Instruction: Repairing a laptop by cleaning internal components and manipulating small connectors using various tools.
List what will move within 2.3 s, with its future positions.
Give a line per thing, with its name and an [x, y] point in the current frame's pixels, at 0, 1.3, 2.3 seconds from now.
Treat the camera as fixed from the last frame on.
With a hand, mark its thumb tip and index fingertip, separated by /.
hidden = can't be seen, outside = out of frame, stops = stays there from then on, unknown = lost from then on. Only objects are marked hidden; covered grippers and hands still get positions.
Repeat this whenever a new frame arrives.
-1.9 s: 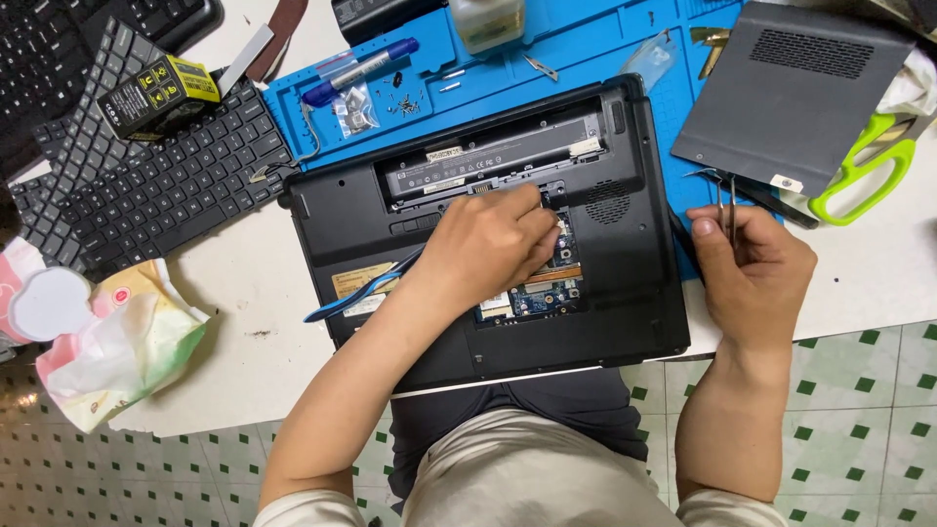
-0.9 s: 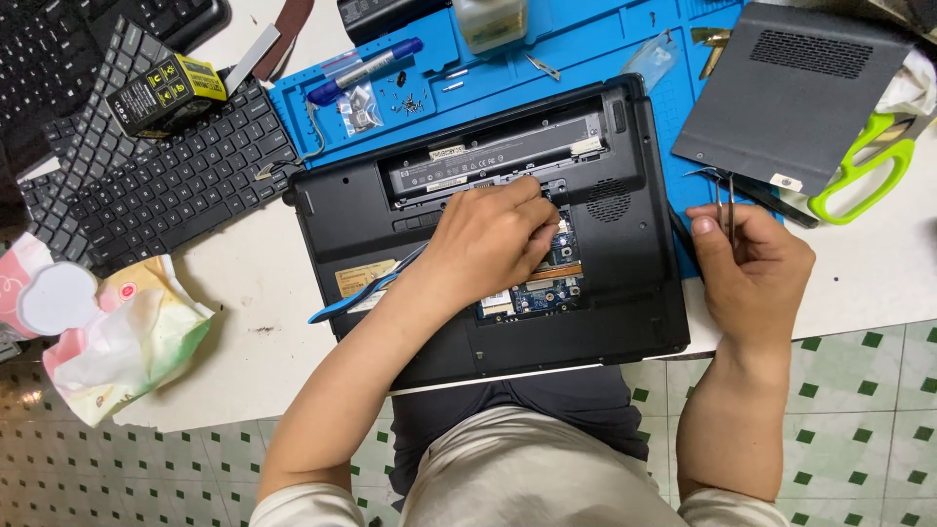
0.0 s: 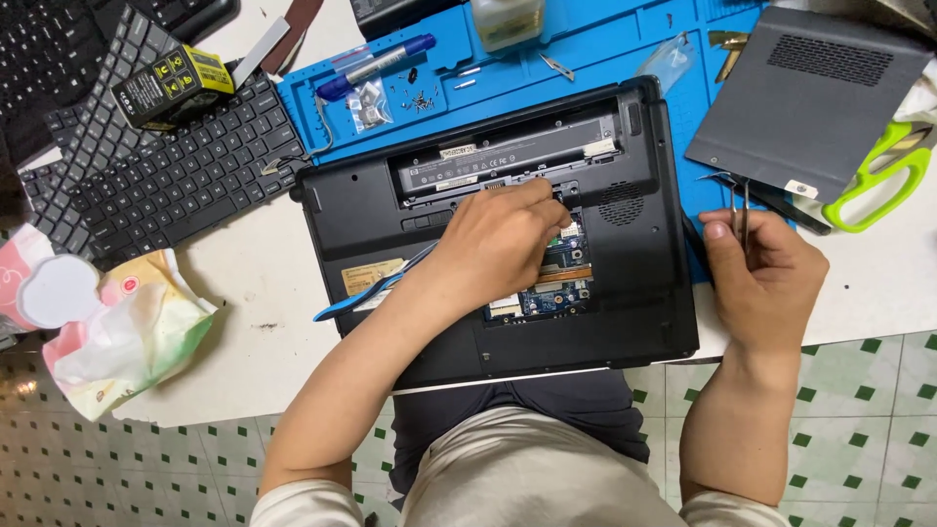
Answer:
left hand: [544, 222]/[558, 222] [517, 227]/[562, 225] [534, 251]/[570, 206]

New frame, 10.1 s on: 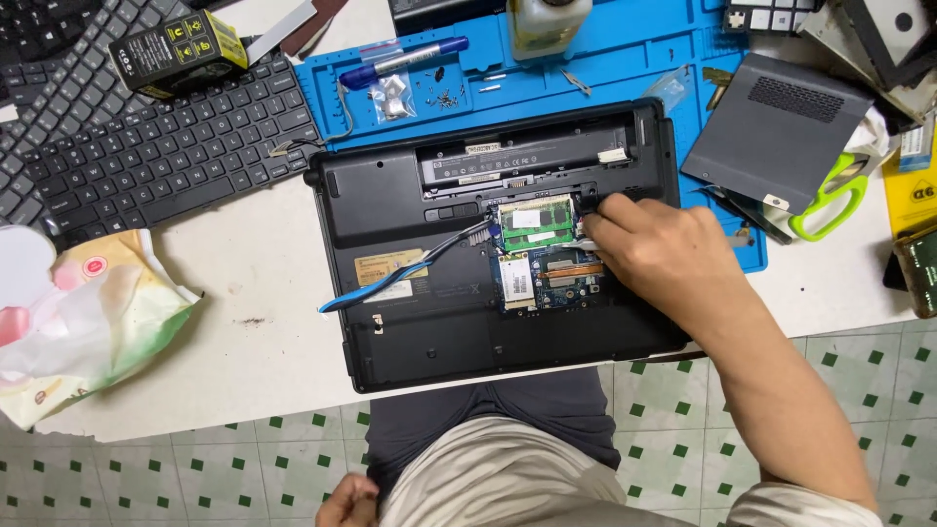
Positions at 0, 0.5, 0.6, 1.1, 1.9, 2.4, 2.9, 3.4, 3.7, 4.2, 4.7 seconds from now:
metal tweezers: [587, 243] [598, 230] [609, 224] [617, 217] [618, 216] [644, 195] [651, 192] [653, 191] [652, 192] [657, 189] [659, 190]
right hand: [607, 221]/[600, 224] [594, 223]/[591, 218] [599, 217]/[595, 212] [595, 217]/[592, 203] [601, 216]/[592, 214] [603, 202]/[620, 210] [610, 193]/[622, 204] [616, 193]/[615, 200] stops

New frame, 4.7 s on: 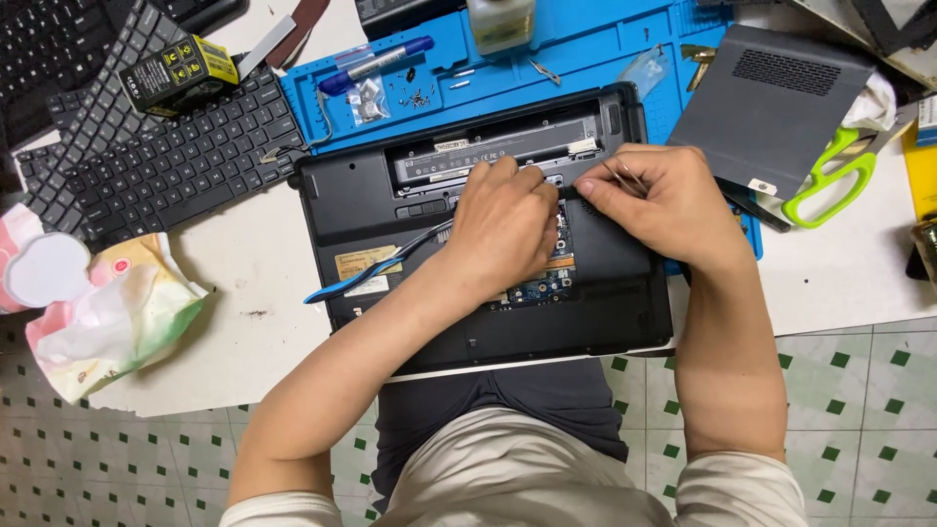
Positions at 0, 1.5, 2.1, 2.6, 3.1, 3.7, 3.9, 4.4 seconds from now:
metal tweezers: [628, 181] [628, 182] [628, 182] [624, 189] [627, 187] [620, 198] [606, 203] [589, 207]
left hand: [547, 224]/[544, 214] [544, 222]/[542, 218] [552, 222]/[538, 222] [552, 218]/[537, 222] [548, 222]/[542, 219] [555, 222]/[541, 219] [550, 209]/[542, 202] [538, 200]/[549, 195]
right hand: [585, 184]/[581, 188] [586, 181]/[583, 189] [589, 182]/[587, 190] [583, 193]/[580, 194] [586, 188]/[583, 196] [582, 199]/[578, 200] [576, 208]/[568, 190] [559, 204]/[551, 193]

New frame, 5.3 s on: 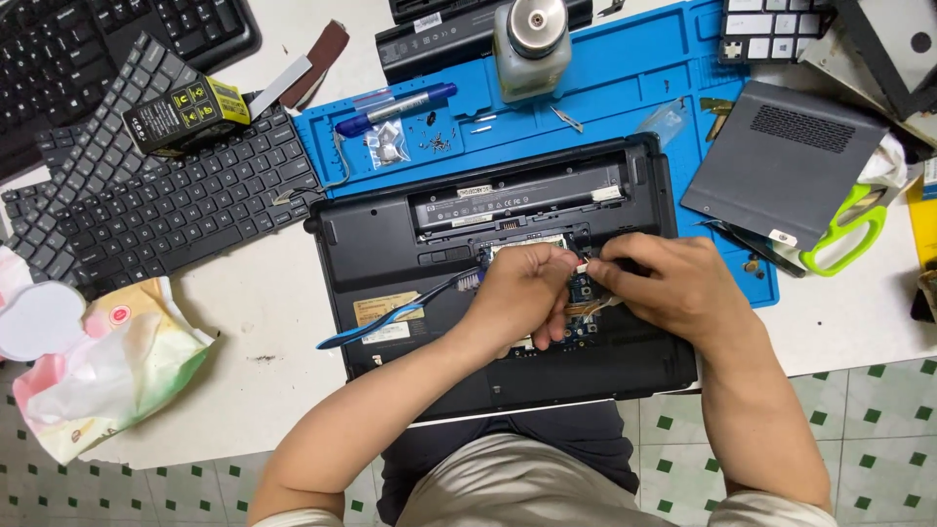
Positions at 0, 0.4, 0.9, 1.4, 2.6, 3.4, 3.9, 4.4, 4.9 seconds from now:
metal tweezers: [624, 266] [627, 280] [647, 267] [660, 261] [630, 254] [630, 251] [630, 250] [628, 252] [642, 247]
left hand: [563, 261]/[583, 268] [571, 266]/[582, 271] [572, 265]/[582, 272] [571, 264]/[579, 268] [575, 257]/[581, 265] [563, 267]/[580, 268] [567, 275]/[572, 265] [568, 271]/[569, 262] [565, 273]/[563, 262]
right hand: [608, 261]/[609, 280] [617, 268]/[599, 273] [615, 238]/[597, 239] [625, 259]/[612, 254] [600, 273]/[593, 271] [600, 268]/[592, 268] [598, 270]/[589, 265] [593, 268]/[586, 262] [598, 269]/[586, 255]

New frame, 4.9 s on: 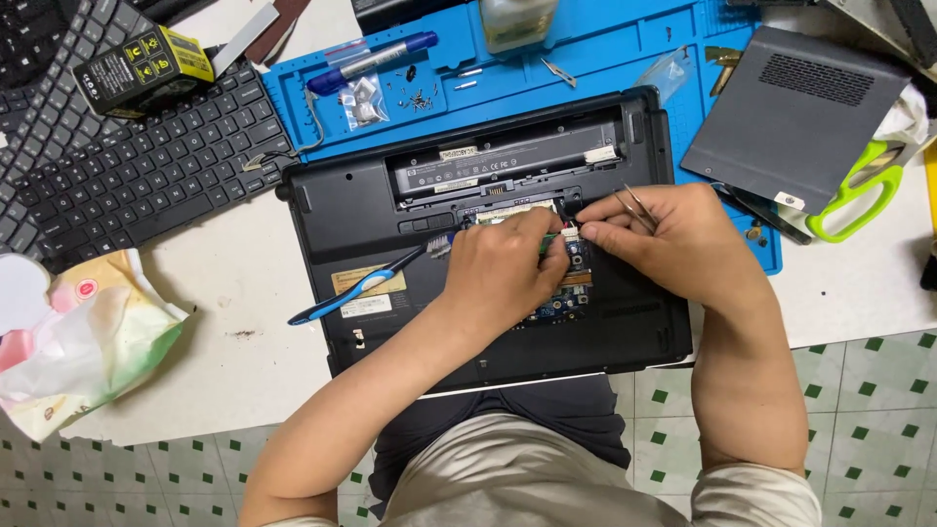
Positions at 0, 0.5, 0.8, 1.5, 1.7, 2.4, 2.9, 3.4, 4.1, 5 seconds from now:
metal tweezers: [638, 211] [606, 216] [599, 213] [614, 209] [610, 234] [600, 236] [586, 234] [604, 218] [581, 228] [616, 194]
left hand: [556, 239]/[554, 227] [552, 238]/[554, 230] [553, 240]/[555, 235] [552, 239]/[558, 242] [551, 241]/[560, 243] [552, 241]/[559, 246] [556, 241]/[559, 240] [541, 234]/[560, 235] [532, 241]/[552, 238] [542, 241]/[560, 226]
right hand: [591, 235]/[579, 220] [585, 234]/[582, 226] [586, 235]/[589, 230] [601, 227]/[590, 223] [608, 238]/[586, 236] [614, 228]/[600, 235] [610, 230]/[618, 239] [608, 212]/[611, 230] [613, 227]/[605, 238] [622, 187]/[592, 176]

